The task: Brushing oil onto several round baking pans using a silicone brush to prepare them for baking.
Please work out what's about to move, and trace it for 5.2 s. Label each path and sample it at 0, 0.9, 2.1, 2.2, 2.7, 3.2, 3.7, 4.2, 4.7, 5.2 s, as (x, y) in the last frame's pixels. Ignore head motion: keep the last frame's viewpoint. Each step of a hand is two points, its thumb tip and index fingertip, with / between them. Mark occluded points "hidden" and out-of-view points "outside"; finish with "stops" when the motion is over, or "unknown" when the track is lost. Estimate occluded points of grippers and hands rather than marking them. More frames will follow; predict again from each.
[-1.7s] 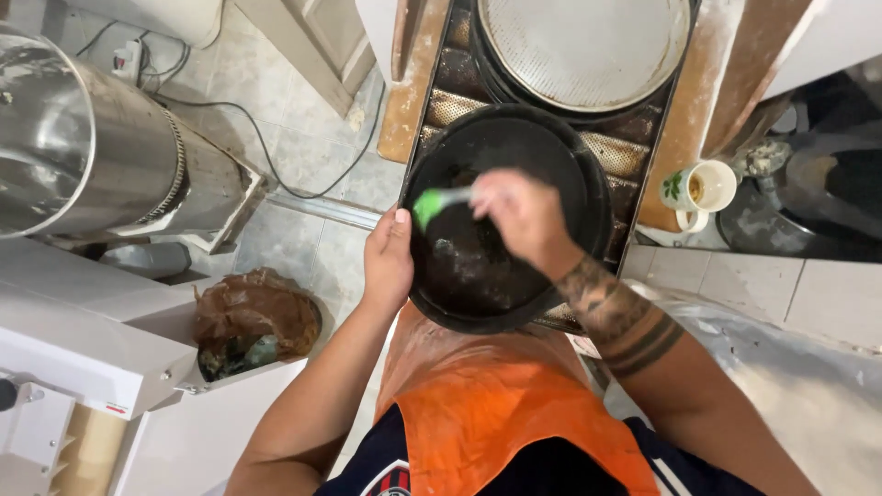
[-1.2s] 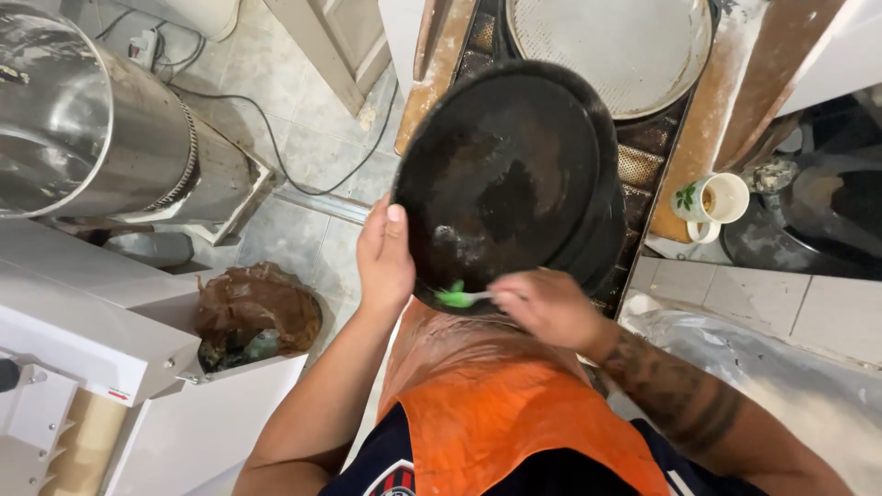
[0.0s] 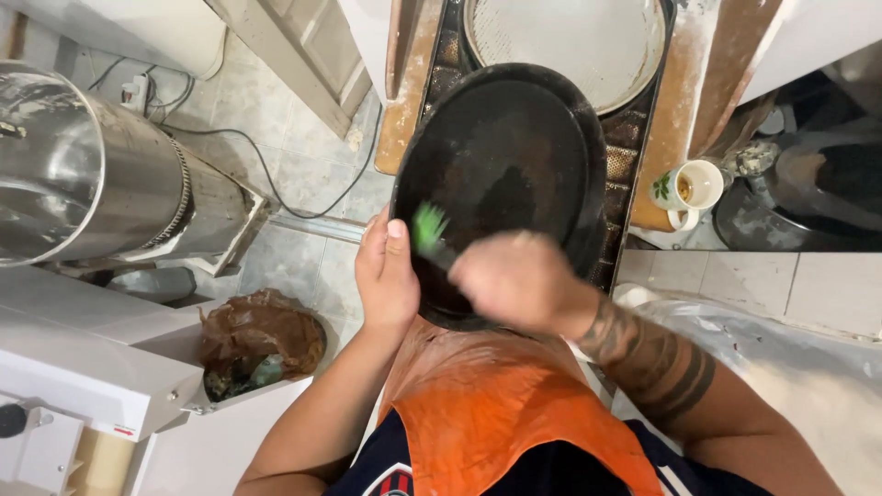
green silicone brush: (444, 254) (567, 164) (575, 125) (614, 153) (599, 140) (499, 291) (668, 260) (738, 221) (691, 194) (726, 205)
rust-stained dark round pan: (496, 196) (495, 183) (513, 178) (506, 162) (519, 167) (524, 167) (553, 33) (556, 42) stops
black round pan: hidden hidden hidden hidden hidden hidden (530, 221) (530, 221) (524, 226) (499, 231)
left hand: (393, 220)/(400, 191) (380, 219)/(388, 191) (404, 209)/(409, 176) (392, 206)/(397, 171) (413, 210)/(418, 180) (406, 198)/(413, 187) (498, 65)/(482, 59) (423, 213)/(405, 205) (405, 210)/(398, 211) (381, 224)/(392, 230)
right hand: (460, 286)/(462, 289) (561, 221)/(557, 212) (592, 163)/(596, 142) (619, 170)/(624, 184) (638, 161)/(629, 152) (522, 308)/(509, 297) (709, 275)/(698, 265) (776, 235)/(765, 229) (706, 187)/(702, 186) (761, 216)/(757, 215)

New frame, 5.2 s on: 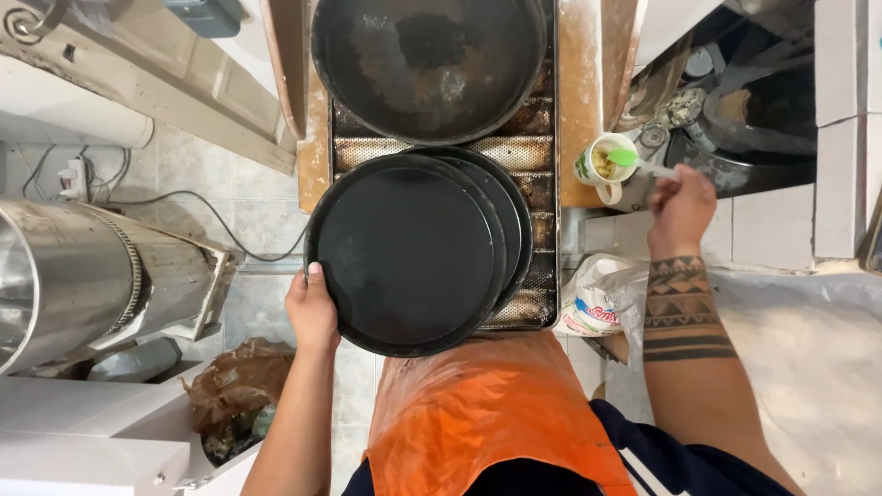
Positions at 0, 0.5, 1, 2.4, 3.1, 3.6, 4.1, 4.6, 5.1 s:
green silicone brush: (648, 167) (631, 188) (345, 283) (327, 346) (400, 307) (380, 341) (464, 240) (398, 320) (403, 315)
black round pan: (405, 255) (407, 261) (409, 269) (358, 277) (344, 264) (372, 249) (344, 220) (380, 208) (368, 214)
left hand: (311, 264)/(324, 268) (318, 277)/(337, 286) (326, 289)/(330, 276) (292, 310)/(293, 288) (271, 312)/(269, 286) (273, 312)/(292, 296) (244, 305)/(266, 296) (264, 293)/(290, 283) (264, 293)/(290, 289)
right hand: (682, 171)/(678, 170) (656, 201)/(658, 205) (369, 296)/(371, 299) (351, 376)/(337, 359) (423, 336)/(428, 325) (401, 362)/(398, 350) (488, 243)/(484, 238) (416, 300)/(413, 304) (430, 289)/(430, 288)

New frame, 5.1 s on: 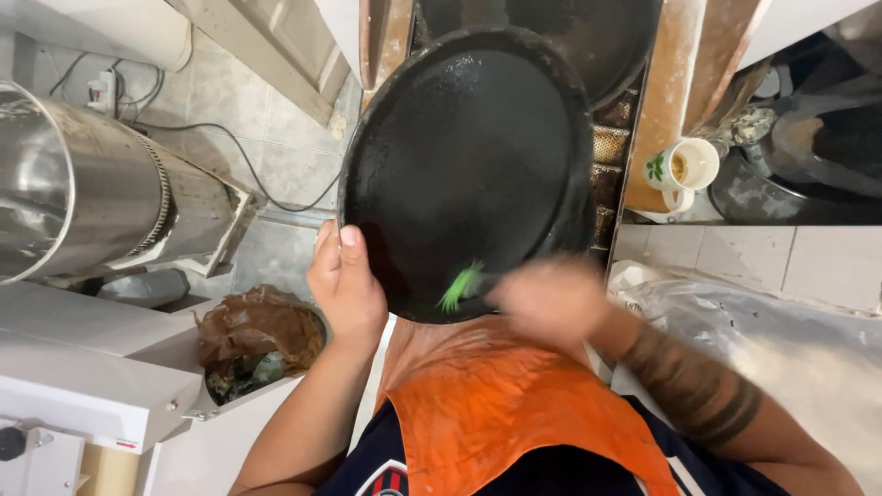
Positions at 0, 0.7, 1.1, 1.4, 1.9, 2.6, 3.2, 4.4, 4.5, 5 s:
green silicone brush: (482, 285) (455, 199) (515, 279) (668, 242) (715, 246) (687, 171) (719, 186) (567, 170) (568, 225) (576, 167)
black round pan: (464, 175) (507, 207) (440, 151) (523, 22) (546, 33) stops
black round pan: hidden hidden hidden (505, 222) (505, 222) (492, 220) (494, 229) (492, 240) stops
left hand: (347, 239)/(369, 239) (408, 235)/(402, 201) (312, 199)/(331, 197) (442, 50)/(417, 47) (414, 135)/(396, 143) (397, 209)/(390, 199) (397, 229)/(396, 220) (404, 254)/(404, 232) (391, 255)/(390, 233) (390, 258)/(390, 236)
right hand: (519, 263)/(512, 263) (478, 263)/(461, 237) (549, 305)/(531, 291) (723, 262)/(708, 252) (760, 267)/(752, 256) (700, 165)/(698, 164) (755, 195)/(748, 187) (580, 179)/(577, 173) (571, 234)/(583, 238) (621, 173)/(602, 162)

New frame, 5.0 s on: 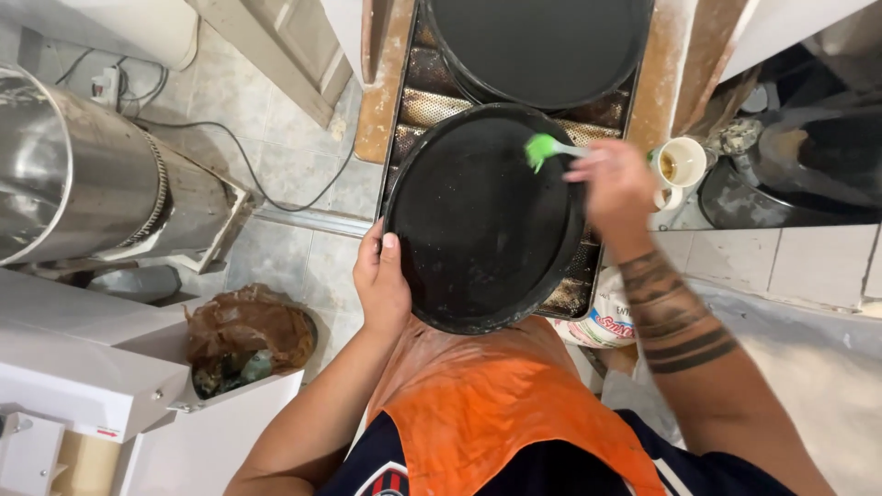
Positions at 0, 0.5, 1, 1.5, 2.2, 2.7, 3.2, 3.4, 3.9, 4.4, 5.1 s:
green silicone brush: (568, 150) (454, 245) (446, 301) (488, 298) (439, 248) (474, 158) (598, 245) (669, 246) (714, 218) (674, 169) (709, 178)
black round pan: (484, 218) (481, 213) (481, 212) (477, 208) (484, 204) (501, 206) (473, 114) (524, 20) (536, 24) stops
left hand: (385, 235)/(385, 215) (387, 227)/(388, 209) (393, 229)/(392, 208) (380, 231)/(380, 211) (377, 220)/(381, 205) (387, 220)/(388, 203) (345, 139)/(347, 130) (434, 62)/(406, 31) (414, 135)/(394, 141) (394, 198)/(384, 195) (391, 210)/(394, 206)
right hand: (611, 156)/(593, 146) (487, 248)/(480, 240) (461, 314)/(453, 306) (505, 315)/(498, 315) (462, 293)/(453, 285) (515, 198)/(509, 181) (651, 277)/(617, 278) (722, 264)/(704, 257) (761, 241)/(748, 230) (681, 161)/(682, 159) (736, 189)/(733, 184)

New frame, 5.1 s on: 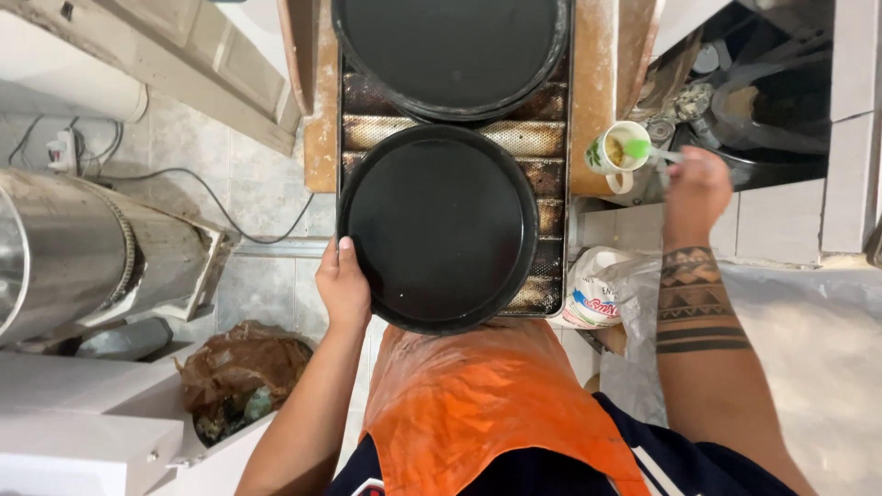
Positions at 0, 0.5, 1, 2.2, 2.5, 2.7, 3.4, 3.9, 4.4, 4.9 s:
green silicone brush: (660, 154) (527, 179) (481, 162) (379, 300) (410, 214) (437, 229) (442, 289) (500, 163) (380, 298) (489, 281)
black round pan: (437, 229) (447, 235) (435, 245) (430, 236) (428, 233) (425, 229) (412, 227) (426, 226) (441, 227) (424, 213)
left hand: (345, 240)/(349, 234) (362, 243)/(360, 227) (343, 260)/(345, 240) (340, 263)/(336, 239) (336, 265)/(331, 239) (330, 266)/(326, 239) (317, 265)/(312, 238) (332, 260)/(323, 232) (351, 257)/(342, 231) (324, 257)/(313, 227)
right hand: (687, 162)/(684, 158) (562, 177)/(558, 183) (484, 177)/(489, 167) (406, 305)/(400, 296) (432, 237)/(436, 236) (458, 239)/(458, 237) (479, 298)/(460, 289) (498, 216)/(485, 191) (421, 311)/(406, 306) (514, 280)/(506, 282)

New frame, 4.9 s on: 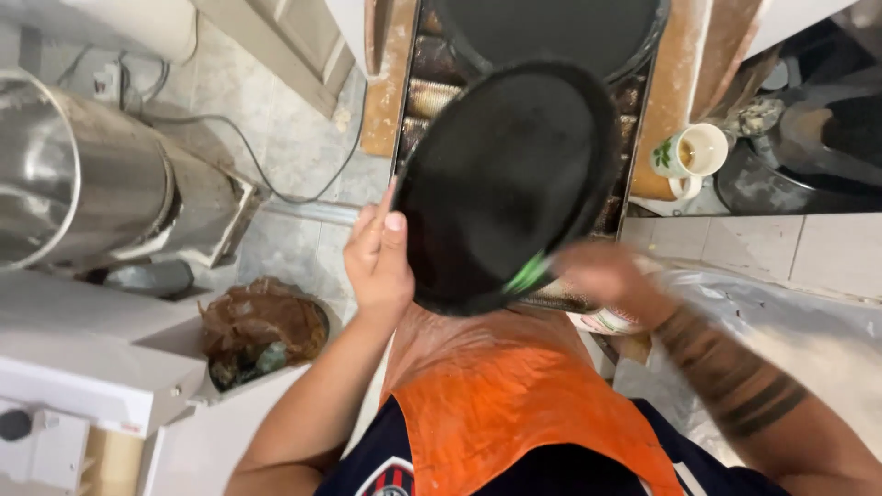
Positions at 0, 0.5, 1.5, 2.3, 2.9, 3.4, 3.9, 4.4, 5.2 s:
green silicone brush: (547, 267) (519, 277) (735, 165) (722, 162) (608, 178) (596, 167) (582, 178) (487, 244) (557, 306)
black round pan: (504, 186) (514, 165) (557, 8) stops
silver round pan: (428, 167) (428, 167) (428, 167) (514, 211) (559, 215) (530, 220) (555, 223) (557, 219) (568, 217)
left hand: (400, 217)/(394, 184) (396, 168)/(400, 155) (411, 195)/(399, 186) (399, 200)/(410, 198) (448, 204)/(447, 181) (427, 215)/(429, 191) (447, 212)/(448, 187) (450, 211)/(451, 185) (451, 213)/(455, 191)
right hand: (574, 270)/(563, 271) (560, 302)/(538, 288) (765, 168)/(751, 166) (751, 162)/(742, 157) (643, 178)/(633, 172) (608, 179)/(595, 177) (593, 191)/(582, 193) (524, 257)/(516, 251) (569, 297)/(558, 289)

